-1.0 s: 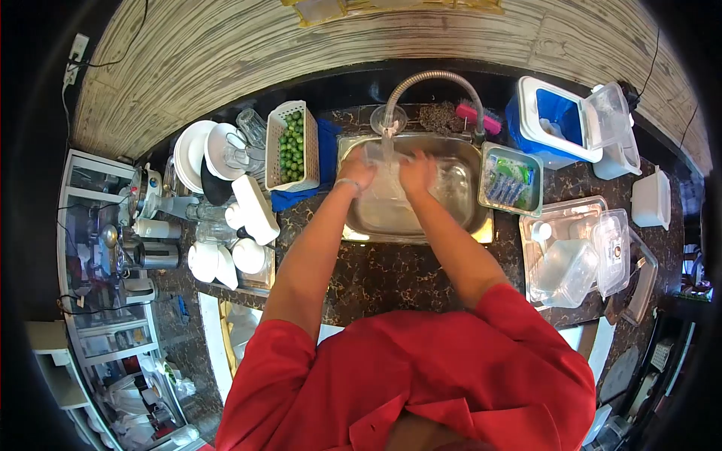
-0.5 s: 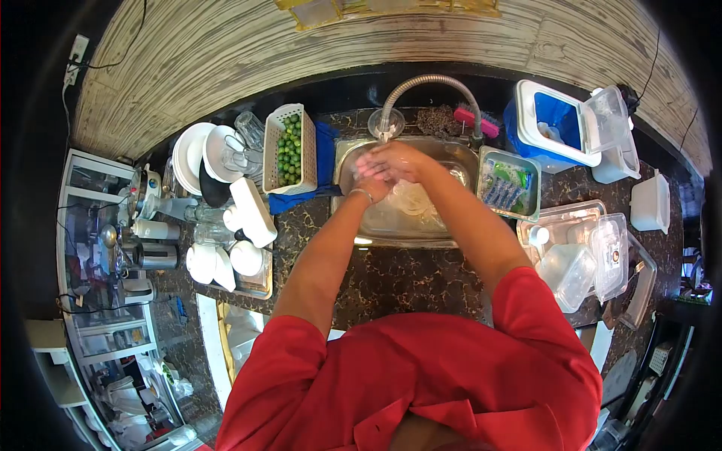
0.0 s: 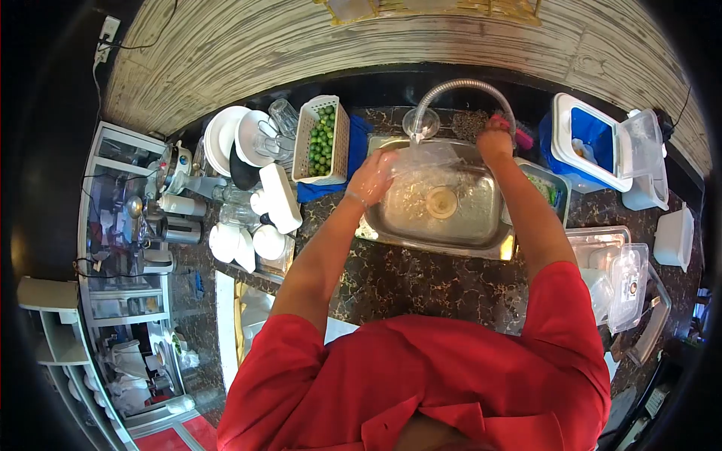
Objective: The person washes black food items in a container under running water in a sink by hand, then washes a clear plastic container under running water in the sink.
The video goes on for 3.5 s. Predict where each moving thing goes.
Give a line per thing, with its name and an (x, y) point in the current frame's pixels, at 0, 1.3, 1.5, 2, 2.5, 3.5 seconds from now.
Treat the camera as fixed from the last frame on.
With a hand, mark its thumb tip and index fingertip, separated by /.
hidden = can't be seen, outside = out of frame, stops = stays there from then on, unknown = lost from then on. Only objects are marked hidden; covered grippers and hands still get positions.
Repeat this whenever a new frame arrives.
clear plastic container: (424, 161) (436, 157) (451, 160) (410, 197) (419, 190) (395, 172)
left hand: (393, 176)/(397, 156) (402, 173)/(409, 170) (426, 166)/(425, 163) (385, 177)/(372, 166) (420, 180)/(413, 166) (375, 170)/(360, 151)
right hand: (487, 136)/(491, 131) (459, 135)/(467, 128) (463, 161)/(483, 132) (447, 178)/(452, 176) (387, 154)/(386, 164) (486, 141)/(489, 138)

